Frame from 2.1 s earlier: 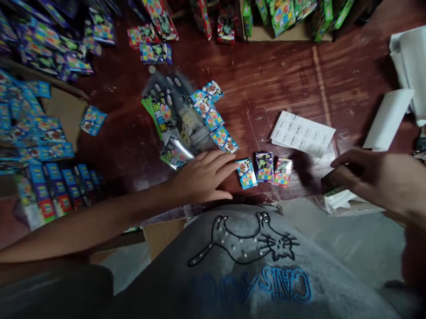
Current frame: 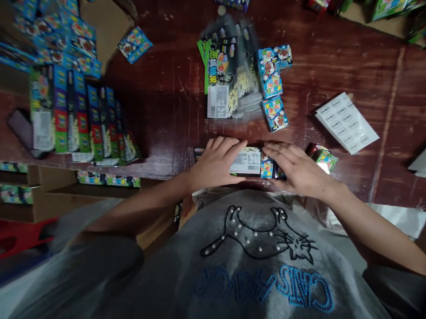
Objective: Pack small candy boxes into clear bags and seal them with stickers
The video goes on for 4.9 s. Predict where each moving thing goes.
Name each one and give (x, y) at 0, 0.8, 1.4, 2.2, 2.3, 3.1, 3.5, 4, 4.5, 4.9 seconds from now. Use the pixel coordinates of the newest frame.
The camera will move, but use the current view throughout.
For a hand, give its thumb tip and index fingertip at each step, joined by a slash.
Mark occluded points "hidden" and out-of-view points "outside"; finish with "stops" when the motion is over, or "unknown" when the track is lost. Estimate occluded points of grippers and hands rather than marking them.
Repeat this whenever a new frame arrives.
clear bag with green and black print: (230, 161) (231, 158) (237, 159) (233, 156) (234, 156) (236, 156) (235, 155) (240, 154) (247, 157) (265, 155)
purple candy box: (280, 168) (270, 157) (268, 163) hidden hidden hidden hidden hidden hidden hidden
red candy box: (314, 153) (309, 158) (306, 161) (271, 155) (270, 154) hidden hidden hidden hidden hidden
green candy box: (326, 161) (326, 161) (316, 169) (285, 163) (282, 163) (278, 165) (292, 156) (294, 147) (312, 134) (305, 98)
left hand: (244, 176)/(246, 142) (243, 174)/(250, 141) (247, 178)/(254, 144) (245, 175)/(252, 140) (247, 173)/(251, 138) (252, 173)/(260, 139) (250, 173)/(259, 139) (254, 172)/(260, 137) (261, 170)/(258, 137) (270, 133)/(270, 124)
right hand: (268, 179)/(260, 147) (272, 168)/(262, 140) (297, 182)/(309, 148) (273, 172)/(276, 146) (272, 172)/(275, 150) (268, 178)/(268, 142) (287, 179)/(293, 137) (281, 166)/(297, 135) (300, 151)/(312, 124) (316, 116)/(333, 82)

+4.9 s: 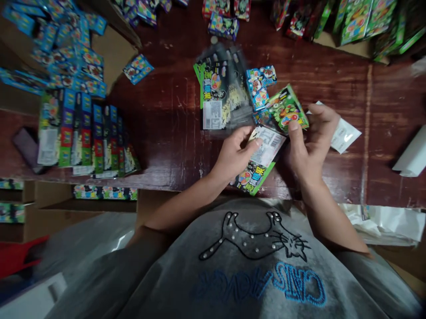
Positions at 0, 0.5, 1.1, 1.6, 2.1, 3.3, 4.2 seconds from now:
clear bag with green and black print: (257, 161) (255, 165) (253, 167) (246, 167) (248, 165) (288, 172) (293, 164)
green candy box: (288, 110) (269, 136) (260, 137) hidden hidden hidden hidden
left hand: (261, 141)/(260, 133) (251, 148)/(246, 143) (251, 155)/(252, 141) (240, 143)/(239, 142) (244, 139)/(243, 137) (304, 148)/(305, 149) (299, 150)/(303, 146)
right hand: (298, 125)/(310, 96) (276, 141)/(275, 131) (260, 144)/(252, 134) (264, 153)/(267, 143) (266, 148)/(265, 141) (333, 101)/(329, 99) (316, 150)/(321, 126)

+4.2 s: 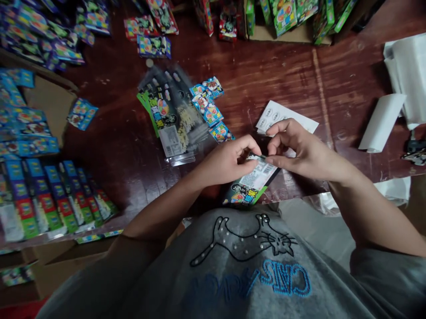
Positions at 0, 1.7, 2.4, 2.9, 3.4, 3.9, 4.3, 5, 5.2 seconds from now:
clear bag with green and black print: (250, 182) (206, 185) (206, 196) (203, 201) (202, 199) (202, 202) (204, 203) (203, 205) (195, 192)
small clear sealing sticker: (264, 134) (198, 122) (202, 149) (175, 153) (172, 154) (176, 165) (166, 175) (167, 202) hidden
left hand: (256, 163)/(258, 158) (186, 190)/(169, 169) (171, 191)/(166, 175) (175, 192)/(173, 188) (167, 204)/(168, 189) (162, 201)/(168, 194) (163, 201)/(168, 197) (161, 210)/(167, 207) (185, 228)/(133, 193)
right hand: (265, 165)/(267, 138) (192, 173)/(200, 127) (197, 190)/(202, 150) (180, 193)/(176, 148) (187, 194)/(174, 154) (189, 205)/(173, 168) (170, 189)/(170, 169) (171, 207)/(174, 200) (158, 190)/(161, 181)

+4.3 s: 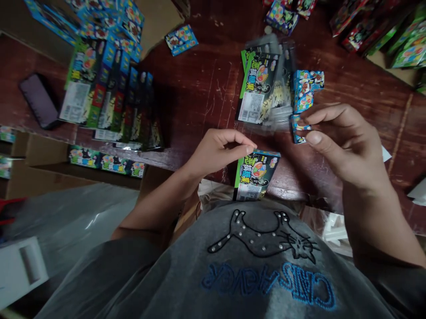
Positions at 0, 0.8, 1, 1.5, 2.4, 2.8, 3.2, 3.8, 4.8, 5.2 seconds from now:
clear bag with green and black print: (256, 175) (253, 177) (251, 162) (64, 77) (153, 113) stops
clear bag with green and black print: (257, 87) (257, 87) (257, 87) (257, 87) (253, 93) (246, 128) (250, 132) (250, 138) (256, 131) (261, 100)
purple candy box: (282, 19) (282, 19) (282, 19) (282, 19) (282, 19) (282, 19) (282, 19) (282, 19) (282, 19) outside
small clear sealing sticker: (303, 124) (254, 154) hidden hidden hidden hidden hidden hidden hidden hidden
left hand: (254, 151)/(254, 151) (246, 158)/(251, 158) (253, 186)/(229, 130) (99, 82)/(75, 57) (253, 81)/(260, 59) (251, 111)/(255, 101) (257, 122)/(261, 113) (260, 127)/(263, 117) (248, 125)/(244, 121) (290, 22)/outside
right hand: (304, 138)/(304, 122) (262, 160)/(261, 156) (250, 139)/(249, 134) (258, 80)/(294, 34) (268, 81)/(270, 46) (257, 106)/(257, 86) (259, 115)/(268, 101) (259, 121)/(269, 107) (266, 132)/(262, 139) (302, 96)/(320, 71)

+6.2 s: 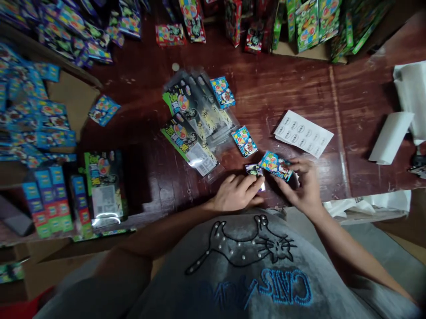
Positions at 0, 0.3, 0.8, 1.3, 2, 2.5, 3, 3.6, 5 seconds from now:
clear bag with green and black print: (190, 145) (190, 145) (190, 145) (190, 145) (190, 145) (190, 145) (190, 145) (183, 149) (216, 186)
blue candy box: (276, 167) (256, 180) (232, 184) (227, 176) (227, 176) (227, 176) (230, 184) (244, 177) hidden
purple candy box: (255, 174) (250, 177) (257, 178) (257, 178) (257, 178) (257, 178) (257, 178) (255, 182) (250, 185)
red candy box: hidden hidden outside (275, 163) (276, 170) (295, 176) (272, 179) hidden (265, 184)
green candy box: hidden hidden hidden (316, 24) (308, 178) (305, 181) (285, 183) (289, 169) hidden
left hand: (259, 197)/(262, 178) (252, 190)/(262, 173) (239, 180)/(234, 156) (266, 164)/(281, 146) (279, 174)/(285, 147) (295, 163)/(286, 153) (229, 203)/(234, 177) (204, 183)/(206, 148) (230, 199)/(227, 168)
right hand: (278, 178)/(288, 165) (270, 185)/(254, 153) (228, 17)/outside (291, 68)/(293, 23) (297, 193)/(300, 159) (290, 191)/(308, 160) (273, 197)/(269, 163) (249, 202)/(241, 174) (255, 210)/(243, 166)

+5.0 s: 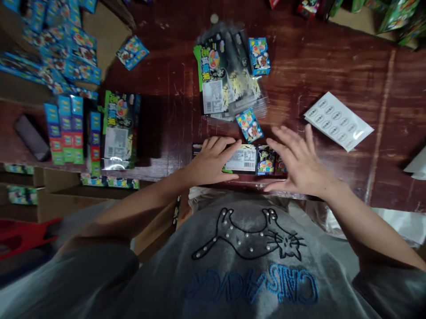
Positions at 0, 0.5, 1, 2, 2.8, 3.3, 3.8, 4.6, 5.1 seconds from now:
clear bag with green and black print: (226, 159) (227, 161) (227, 159) (238, 162) (240, 160) (242, 158) (246, 161) (267, 164) (271, 166)
green candy box: hidden hidden hidden (291, 172) (290, 167) (284, 161) (288, 160) hidden hidden
left hand: (236, 176)/(243, 143) (237, 177)/(247, 146) (236, 176)/(244, 143) (250, 181)/(260, 148) (253, 180)/(262, 146) (254, 178)/(264, 142) (261, 178)/(267, 136) (267, 146)/(269, 135) (279, 134)/(278, 133)
right hand: (262, 190)/(262, 141) (270, 179)/(266, 153) (273, 176)/(271, 150) (274, 186)/(270, 154) (292, 187)/(295, 148) (292, 179)/(288, 144) (291, 178)/(289, 138) (288, 149)/(294, 132) (302, 148)/(303, 137)

